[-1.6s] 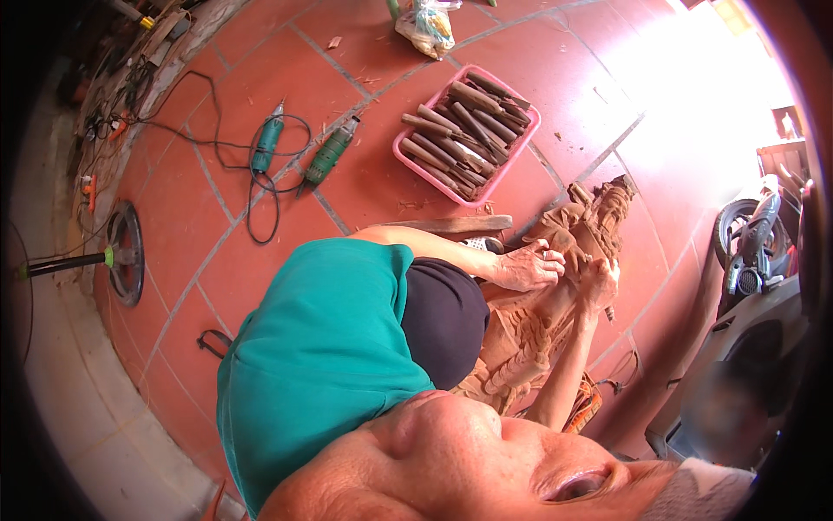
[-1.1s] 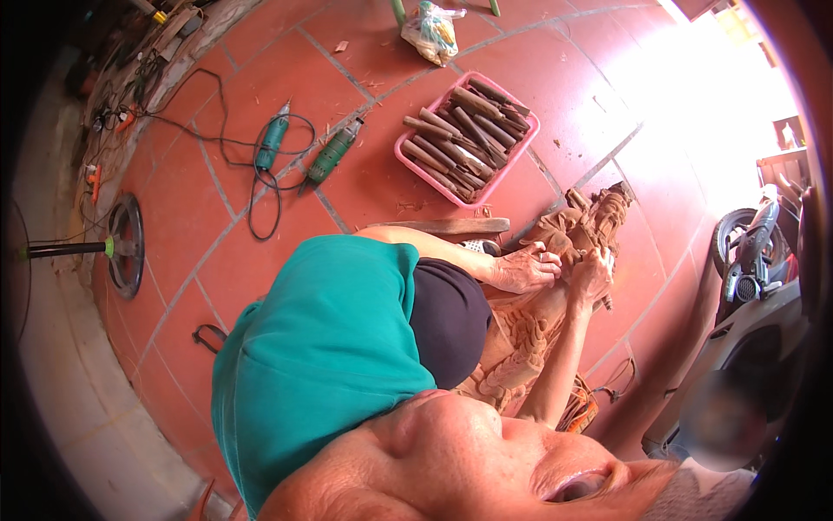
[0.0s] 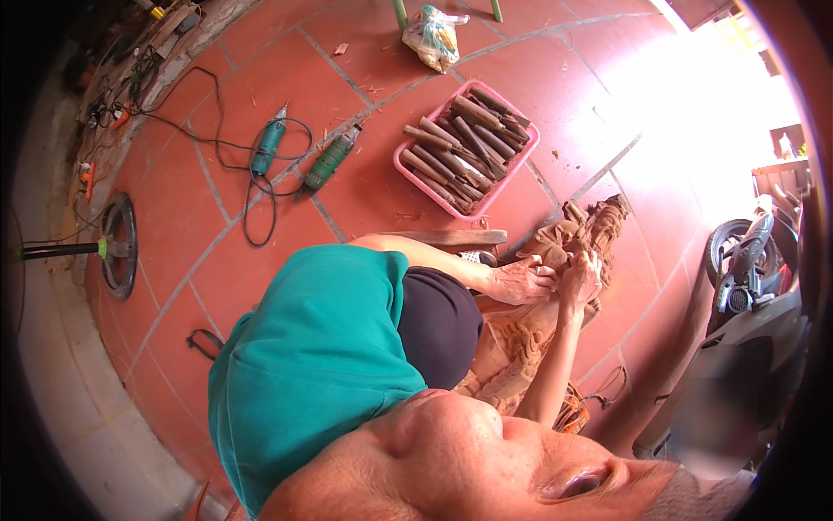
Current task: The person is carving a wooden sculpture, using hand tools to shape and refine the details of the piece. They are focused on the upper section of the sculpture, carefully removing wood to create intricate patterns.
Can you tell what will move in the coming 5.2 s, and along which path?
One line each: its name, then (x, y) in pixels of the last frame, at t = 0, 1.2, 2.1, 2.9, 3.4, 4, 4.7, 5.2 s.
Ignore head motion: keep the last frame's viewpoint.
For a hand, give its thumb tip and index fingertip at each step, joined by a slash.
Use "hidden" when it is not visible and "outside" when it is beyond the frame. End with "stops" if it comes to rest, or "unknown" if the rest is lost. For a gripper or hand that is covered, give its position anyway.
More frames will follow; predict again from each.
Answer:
wood-handled carving chisel: (587, 294) (573, 324) (574, 306) (574, 304) (580, 308) (584, 306) (564, 332) (535, 311)
right hand: (577, 260)/(577, 261) (571, 296)/(572, 295) (573, 280)/(575, 283) (568, 282)/(567, 280) (572, 283)/(570, 283) (570, 283)/(571, 285) (568, 317)/(564, 316) (539, 308)/(554, 298)

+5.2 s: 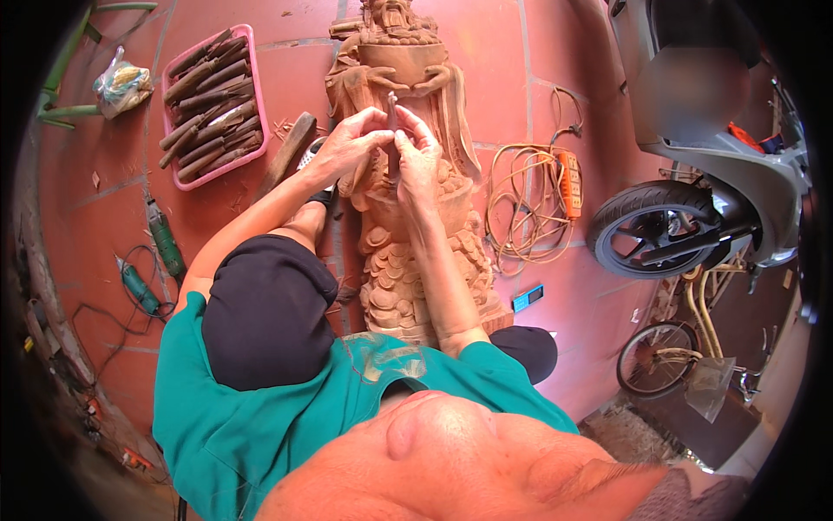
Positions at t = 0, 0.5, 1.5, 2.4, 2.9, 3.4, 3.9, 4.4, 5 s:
wood-handled carving chisel: (393, 137) (329, 85) (329, 78) (329, 77) (327, 76) (328, 74) (321, 71) (368, 94) (333, 122)
left hand: (390, 133)/(395, 126) (323, 90)/(332, 84) (354, 80)/(357, 77) (365, 78)/(366, 71) (363, 74)/(361, 68) (368, 75)/(364, 69) (355, 74)/(358, 67) (379, 103)/(381, 100) (348, 131)/(355, 123)
right hand: (393, 131)/(397, 109) (451, 143)/(461, 131) (447, 143)/(460, 128) (447, 143)/(461, 129) (447, 143)/(460, 129) (448, 144)/(460, 129) (448, 142)/(459, 127) (447, 142)/(457, 128) (446, 151)/(458, 137)

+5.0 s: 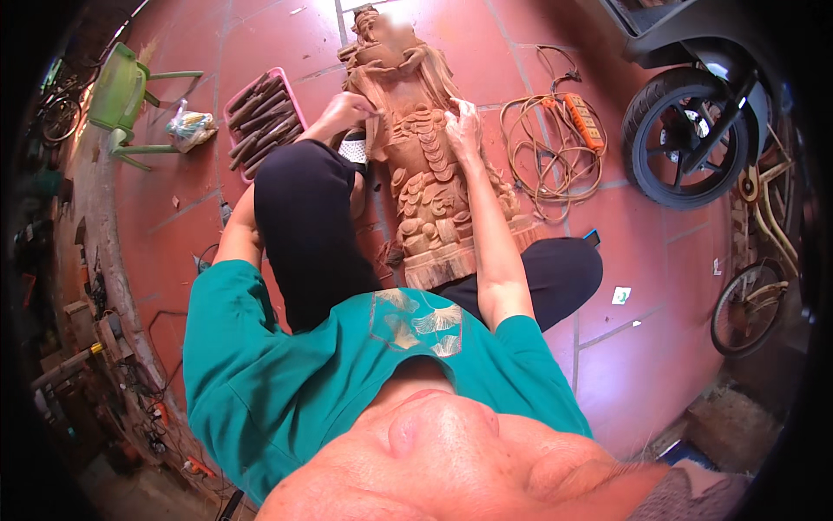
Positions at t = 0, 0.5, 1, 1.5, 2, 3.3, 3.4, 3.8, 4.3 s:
wood-handled carving chisel: (354, 112) (244, 98) (314, 58) (357, 110) (355, 99) (366, 105) stops
left hand: (367, 116)/(372, 110) (259, 99)/(264, 92) (333, 58)/(335, 49) (361, 92)/(359, 92) (361, 83)/(357, 86) (370, 90)/(367, 96) stops
right hand: (446, 110)/(452, 97) (427, 113)/(432, 109) (435, 107)/(446, 109) (444, 109)/(454, 115) stops

